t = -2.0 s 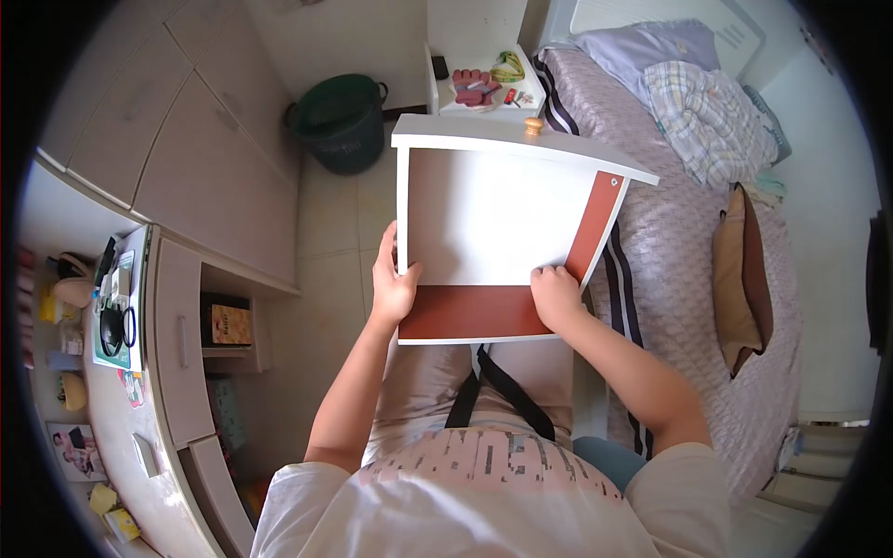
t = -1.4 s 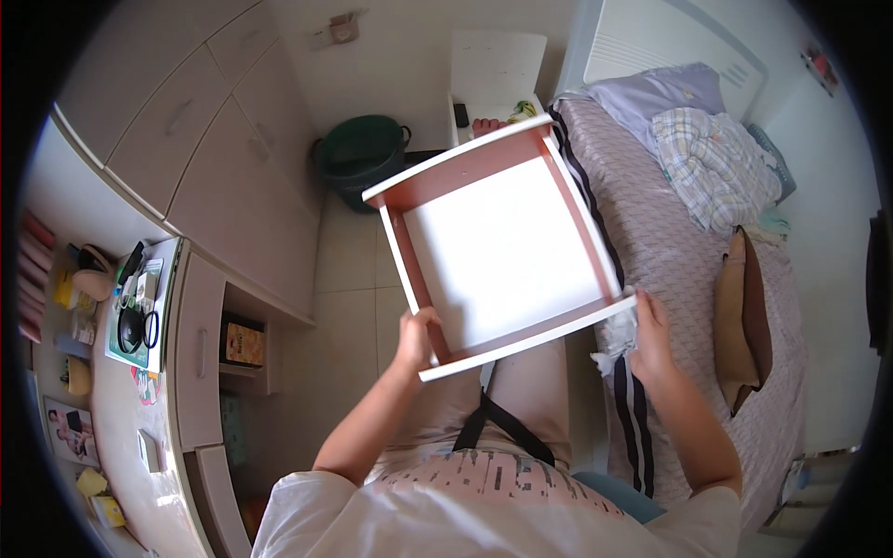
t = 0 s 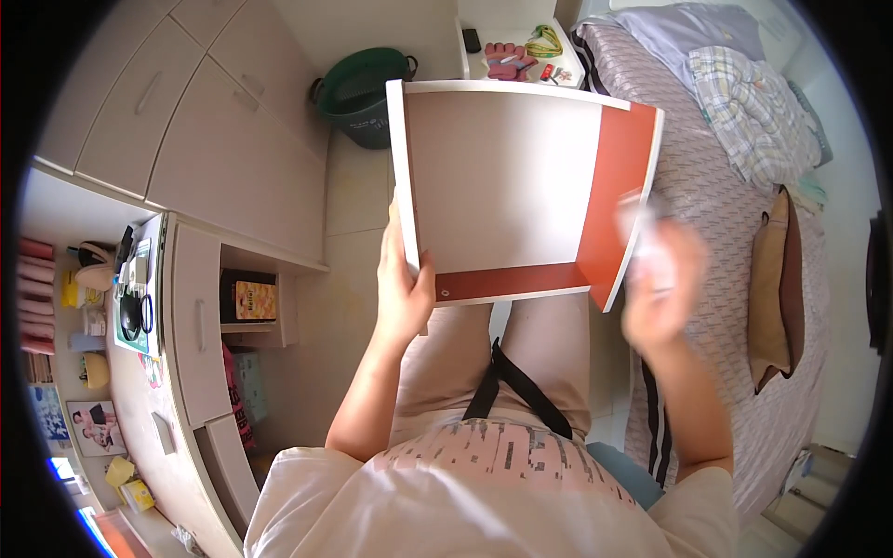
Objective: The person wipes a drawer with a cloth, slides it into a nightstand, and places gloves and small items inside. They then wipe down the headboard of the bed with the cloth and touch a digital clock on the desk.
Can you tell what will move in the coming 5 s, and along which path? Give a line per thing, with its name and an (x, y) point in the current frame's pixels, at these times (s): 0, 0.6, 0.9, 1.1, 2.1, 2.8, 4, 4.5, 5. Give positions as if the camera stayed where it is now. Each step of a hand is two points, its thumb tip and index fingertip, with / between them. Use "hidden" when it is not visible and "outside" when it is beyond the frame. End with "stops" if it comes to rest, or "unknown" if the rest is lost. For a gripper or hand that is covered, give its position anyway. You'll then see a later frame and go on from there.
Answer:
white drawer with wooden knob: (513, 193) (525, 199) (542, 203) (544, 205) (547, 204) (559, 205) (578, 237) (590, 244) (563, 255)
white wiping cloth: (642, 237) (452, 290) (459, 288) (483, 296) (529, 294) (586, 287) (641, 168) (465, 170) (661, 178)
left hand: (420, 256)/(403, 204) (432, 262)/(410, 209) (439, 263)/(423, 207) (441, 270)/(425, 214) (447, 263)/(429, 209) (464, 258)/(442, 211) (485, 330)/(440, 277) (482, 364)/(428, 167) (478, 372)/(425, 173)
right hand: (640, 248)/(648, 225) (469, 296)/(451, 296) (462, 297)/(449, 297) (496, 303)/(482, 303) (553, 314)/(537, 296) (589, 297)/(584, 284) (646, 181)/(631, 149) (493, 230)/(443, 187) (670, 218)/(652, 189)

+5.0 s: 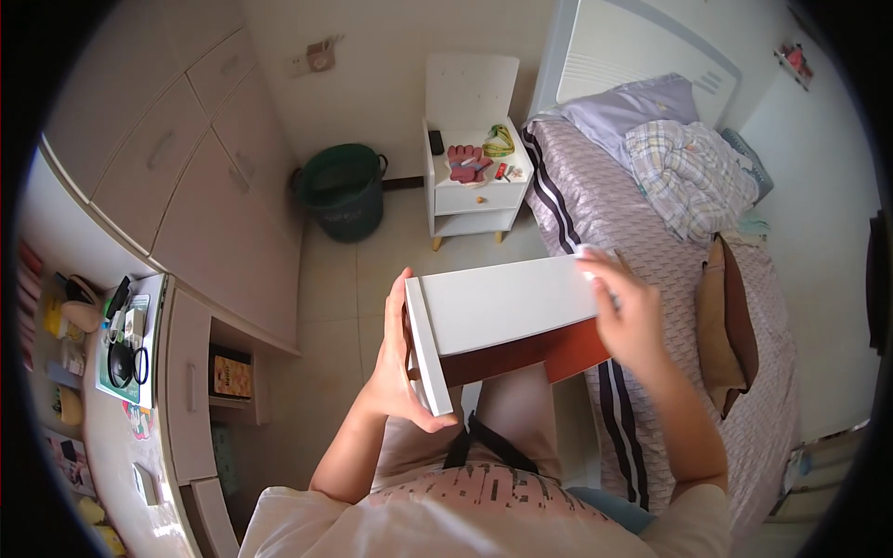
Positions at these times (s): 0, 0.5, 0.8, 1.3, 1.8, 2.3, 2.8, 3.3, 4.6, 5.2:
white drawer with wooden knob: (513, 328) (521, 328) (540, 320) (542, 323) (522, 331) (532, 331) (533, 333) (537, 337) (537, 332) (539, 320)
white wiping cloth: (586, 259) (517, 277) (457, 267) (460, 329) (605, 297) (460, 273) (454, 285) (424, 312) (451, 289) (480, 311)
left hand: (456, 423)/(408, 272) (457, 425)/(404, 277) (458, 428)/(413, 272) (462, 425)/(419, 277) (463, 430)/(417, 282) (470, 423)/(422, 279) (464, 427)/(421, 278) (467, 438)/(429, 287) (462, 422)/(427, 272) (456, 420)/(419, 267)
right hand: (597, 288)/(580, 269) (539, 289)/(523, 237) (460, 309)/(428, 278) (484, 356)/(454, 324) (606, 313)/(590, 295) (484, 284)/(462, 264) (470, 311)/(442, 293) (457, 329)/(433, 301) (470, 295)/(448, 273) (494, 333)/(476, 309)

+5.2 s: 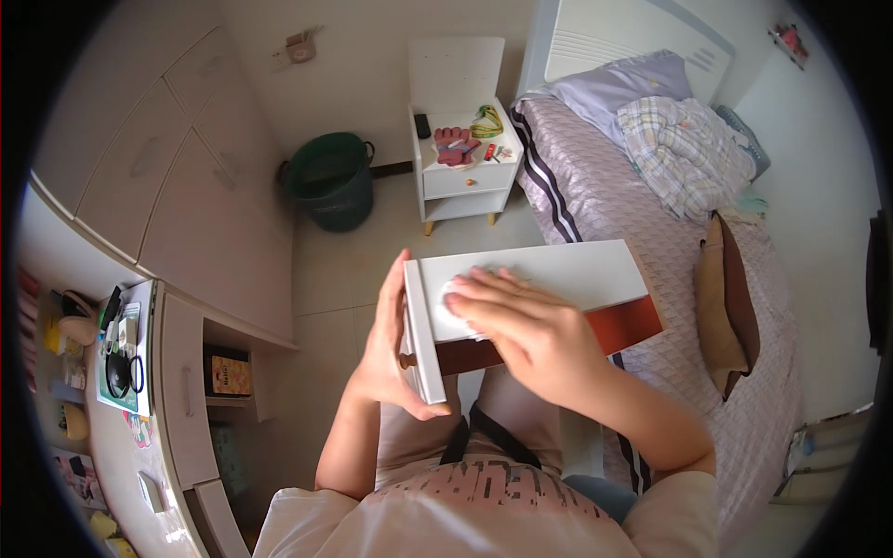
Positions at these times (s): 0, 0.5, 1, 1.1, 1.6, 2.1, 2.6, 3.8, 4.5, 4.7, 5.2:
white drawer with wooden knob: (530, 307) (520, 312) (500, 320) (501, 318) (507, 312) (504, 294) (480, 291) (493, 332) (479, 336) (494, 340) (474, 342)
white wiping cloth: (466, 300) (445, 289) (591, 256) (527, 261) (612, 302) (616, 261) (520, 351) (531, 217) (496, 273) (540, 197) (527, 202)
left hand: (447, 414)/(403, 255) (427, 420)/(384, 261) (423, 424)/(375, 268) (418, 422)/(368, 261) (418, 409)/(369, 245) (423, 399)/(397, 293) (517, 361)/(391, 278) (389, 184)/(449, 213) (381, 182)/(434, 216) (404, 178)/(453, 220) (358, 192)/(437, 221)
right hand: (482, 322)/(461, 298) (474, 321)/(437, 288) (608, 263)/(587, 244) (539, 278)/(514, 255) (618, 266)/(601, 247) (630, 259)/(616, 243) (510, 294)/(508, 260) (539, 221)/(521, 199) (489, 299)/(467, 300) (543, 196)/(525, 180) (523, 213)/(517, 191)

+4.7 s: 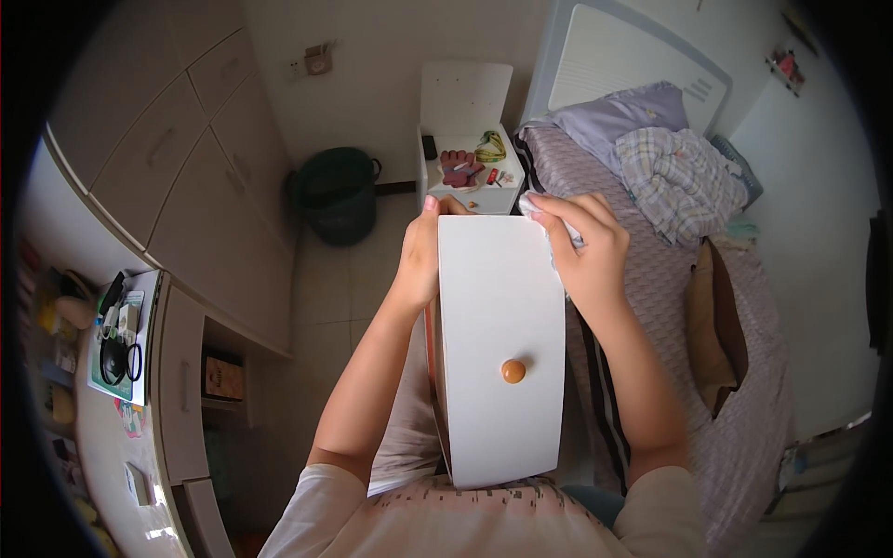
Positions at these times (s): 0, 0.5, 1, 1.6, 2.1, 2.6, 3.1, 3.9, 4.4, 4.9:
white drawer with wooden knob: (500, 346) (481, 346) (465, 367) (488, 379) (489, 377) (483, 375) (476, 373) (481, 375) (485, 372) (487, 369)
white wiping cloth: (547, 216) (536, 220) (526, 277) (517, 330) (462, 322) (505, 280) (510, 286) (452, 285) (480, 348) (478, 341)
left hand: (425, 191)/(465, 234) (382, 200)/(451, 234) (396, 234)/(449, 269) (428, 266)/(469, 294) (427, 264)/(461, 293) (425, 262)/(456, 293) (423, 267)/(449, 294) (428, 269)/(450, 287) (435, 268)/(460, 289) (455, 395)/(449, 384)
right hand: (550, 216)/(535, 200) (532, 229)/(528, 209) (514, 278)/(517, 262) (498, 361)/(476, 357) (464, 347)/(448, 338) (507, 294)/(494, 284) (507, 297)/(496, 288) (459, 307)/(443, 304) (485, 357)/(468, 361) (484, 366)/(458, 356)

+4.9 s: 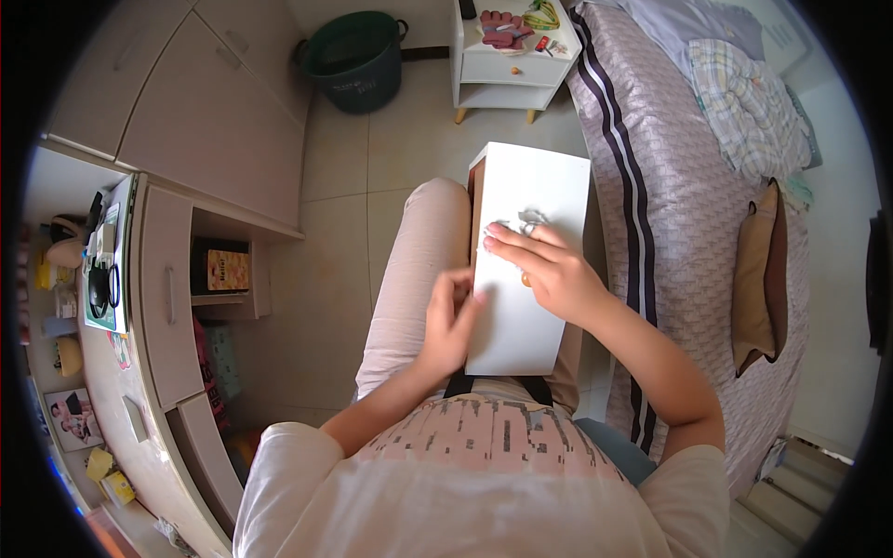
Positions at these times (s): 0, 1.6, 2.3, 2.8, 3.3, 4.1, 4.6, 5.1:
white drawer with wooden knob: (525, 262) (390, 256) (475, 261) (513, 243) (505, 248) (486, 220) (482, 258) (505, 282)
white wiping cloth: (519, 226) (427, 230) (628, 250) (609, 214) (568, 238) (656, 183) (543, 151) (463, 229)
left hand: (482, 291)/(475, 275) (499, 503)/(561, 445) (422, 278)/(409, 223) (442, 174)/(410, 189) (427, 179)/(404, 196) (362, 193)/(349, 192) (266, 222)/(368, 231) (244, 270)/(398, 245)
right hand: (523, 259)/(492, 243) (477, 268)/(450, 270) (613, 225)/(618, 184) (607, 244)/(599, 226) (567, 275)/(540, 267) (648, 194)/(639, 175) (574, 168)/(537, 154) (519, 265)/(464, 281)

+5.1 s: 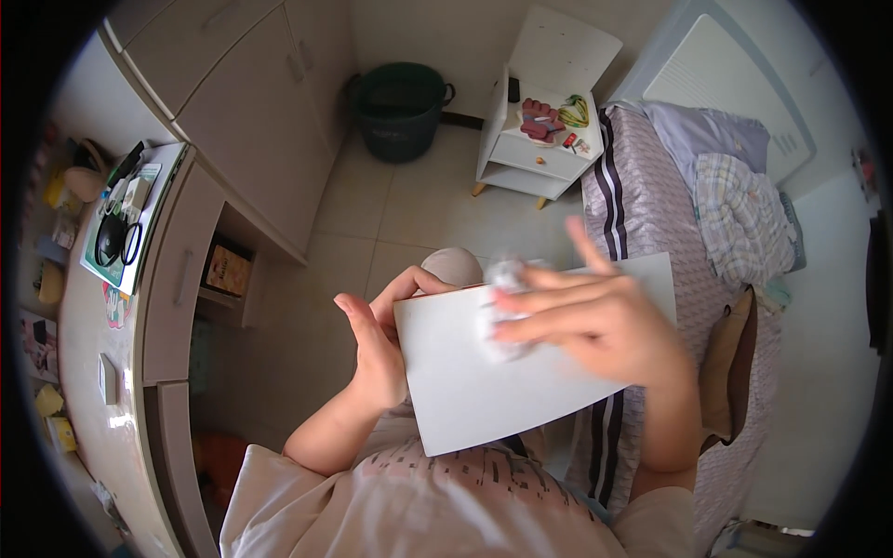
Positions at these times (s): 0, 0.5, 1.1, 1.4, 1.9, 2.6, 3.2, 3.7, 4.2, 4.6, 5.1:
white drawer with wooden knob: (533, 352) (540, 366) (531, 363) (547, 360) (529, 323) (525, 275) (534, 272) (523, 265) (526, 269) (535, 273) (515, 265)
white wiping cloth: (505, 307) (414, 322) (503, 289) (460, 296) (641, 276) (574, 277) (588, 230) (615, 269) (647, 255) (635, 240) (664, 311)
left hand: (328, 294)/(445, 306) (322, 354)/(466, 287) (325, 311)/(455, 310) (357, 314)/(475, 294) (396, 226)/(418, 260) (506, 336)/(515, 202) (487, 329)/(520, 211) (477, 316)/(510, 205) (486, 324)/(510, 212) (487, 340)/(521, 231) (465, 321)/(494, 213)
right hand: (539, 341)/(501, 346) (450, 349)/(430, 344) (534, 322)/(509, 306) (482, 346)/(468, 324) (655, 294)/(630, 287) (566, 320)/(552, 301) (595, 273)/(571, 243) (628, 305)/(602, 280) (658, 284)/(639, 260) (654, 254)/(636, 231) (683, 306)/(675, 283)

